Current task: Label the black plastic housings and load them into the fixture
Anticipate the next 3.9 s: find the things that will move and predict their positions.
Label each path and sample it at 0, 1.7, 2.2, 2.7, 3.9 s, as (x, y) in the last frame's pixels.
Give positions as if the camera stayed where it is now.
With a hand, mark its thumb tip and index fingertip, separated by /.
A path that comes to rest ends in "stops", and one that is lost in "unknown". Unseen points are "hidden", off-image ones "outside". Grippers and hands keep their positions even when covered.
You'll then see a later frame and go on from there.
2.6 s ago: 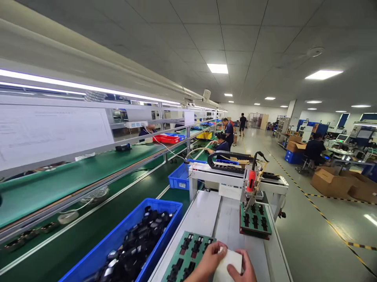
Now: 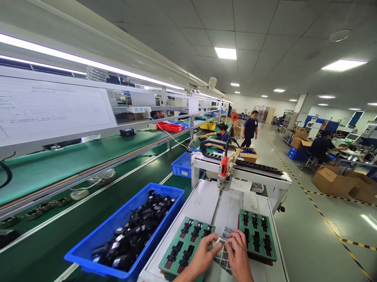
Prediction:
roll of silver labels: (223, 252) (221, 262) stops
green fixture cover plate: (257, 233) (266, 273) outside outside outside
black plastic housing: (246, 236) (246, 236) (246, 236) (246, 236) (243, 275)
right hand: (227, 242)/(225, 246) (293, 276)/(300, 274) unknown

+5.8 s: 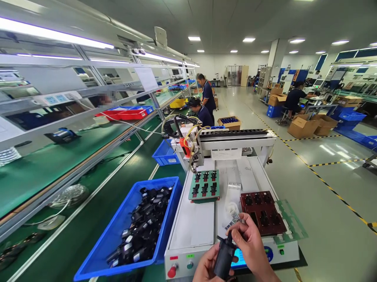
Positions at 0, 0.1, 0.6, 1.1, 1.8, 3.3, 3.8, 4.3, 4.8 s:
black plastic housing: (224, 257) (222, 258) (218, 248) (219, 249) (219, 246) hidden hidden hidden hidden
small silver label: (234, 220) (232, 219) (219, 258) (217, 262) (214, 261) hidden hidden hidden hidden
left hand: outside/(229, 247) outside/(223, 240) (222, 263)/(215, 237) (221, 266)/(216, 237) (221, 266)/(215, 236) (230, 209)/(228, 205) (232, 220)/(225, 199) (232, 209)/(233, 211) (231, 207)/(230, 211)
right hand: (234, 228)/(236, 217) (231, 229)/(232, 219) (222, 251)/(225, 259) (218, 254)/(225, 265) (218, 256)/(221, 254) unknown

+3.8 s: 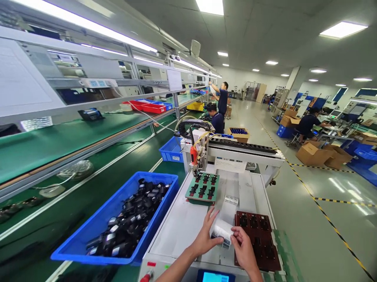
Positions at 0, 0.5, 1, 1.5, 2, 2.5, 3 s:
roll of silver labels: (223, 232) (225, 234) (222, 235) (223, 233) (221, 239) (216, 239) (216, 239)
black plastic housing: (257, 248) (257, 248) (257, 248) (257, 248) (257, 247) (257, 247) (239, 257)
small silver label: hidden hidden hidden hidden hidden (263, 231) (262, 218)
left hand: (223, 240)/(220, 213) (225, 227)/(225, 229) (225, 225)/(222, 229) (222, 221)/(219, 229) (218, 236)/(220, 220) (234, 249)/(236, 235) (234, 272)/(243, 249)
right hand: (232, 235)/(230, 231) (232, 229)/(231, 232) (231, 231)/(228, 229) (231, 230)/(234, 218) (242, 238)/(251, 224) (264, 238)/(282, 227) (254, 241)/(265, 222)

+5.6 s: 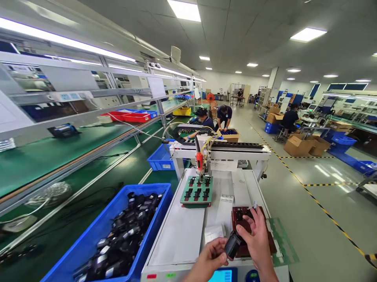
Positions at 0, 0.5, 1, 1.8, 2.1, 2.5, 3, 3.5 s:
black plastic housing: (233, 244) (218, 242) (217, 239) (219, 243) (195, 235) (200, 239) (207, 258) (198, 254)
black plastic housing: (239, 214) (239, 214) (239, 214) (239, 214) (240, 214) (239, 214) (225, 233) (213, 245)
small silver label: hidden (226, 247) (217, 249) hidden hidden hidden hidden hidden
small silver label: (255, 206) (235, 217) (232, 217) hidden hidden hidden (240, 206) (226, 229)
left hand: (225, 258)/(230, 245) (225, 261)/(221, 231) (223, 257)/(219, 229) (218, 256)/(220, 237) (191, 239)/(211, 232) (195, 249)/(204, 227) (213, 246)/(215, 242) (209, 261)/(207, 233)
right hand: (242, 222)/(255, 206) (233, 237)/(238, 218) (224, 240)/(234, 218) (213, 251)/(227, 220) (238, 217)/(246, 205) (240, 214)/(244, 205) (234, 218)/(241, 207) (227, 235)/(226, 232)

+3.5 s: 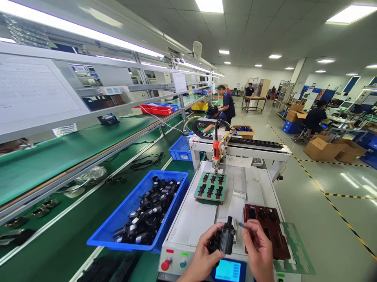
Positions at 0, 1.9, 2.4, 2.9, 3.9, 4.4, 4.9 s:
roll of silver labels: hidden (224, 230) (227, 230) (226, 229) (233, 229) (231, 228) (231, 235)
black plastic housing: (214, 243) (186, 232) hidden hidden hidden hidden hidden
black plastic housing: (227, 237) (188, 216) hidden hidden hidden hidden hidden
left hand: (223, 251)/(222, 225) (189, 213)/(188, 211) (198, 202)/(197, 201) (225, 236)/(226, 222) (232, 222)/(229, 229) (229, 221)/(231, 222) (230, 233)/(232, 220)
right hand: (242, 231)/(241, 228) (223, 238)/(224, 231) (240, 249)/(240, 247) (233, 228)/(230, 222) (242, 231)/(234, 229) (242, 226)/(241, 216) unknown

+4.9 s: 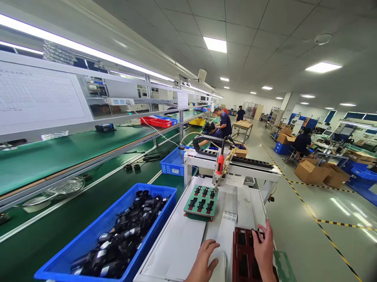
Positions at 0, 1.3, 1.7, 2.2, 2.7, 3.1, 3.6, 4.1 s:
roll of silver labels: (218, 266) hidden hidden hidden outside outside outside hidden
black plastic housing: hidden (221, 254) (220, 253) (222, 257) (200, 244) (205, 248) outside (199, 279)
black plastic housing: (262, 240) (262, 240) (262, 240) (262, 240) (264, 240) (267, 243) (246, 244) (215, 272)
small silver label: hidden (220, 265) (220, 264) (221, 272) (216, 281) outside outside hidden
small silver label: hidden hidden hidden hidden hidden hidden (261, 221) (233, 230)
left hand: (217, 262)/(220, 246) (223, 268)/(221, 243) (222, 268)/(220, 243) (219, 269)/(219, 251) (196, 245)/(210, 243) (199, 255)/(211, 241) (217, 266)/(214, 271) outside/(215, 253)

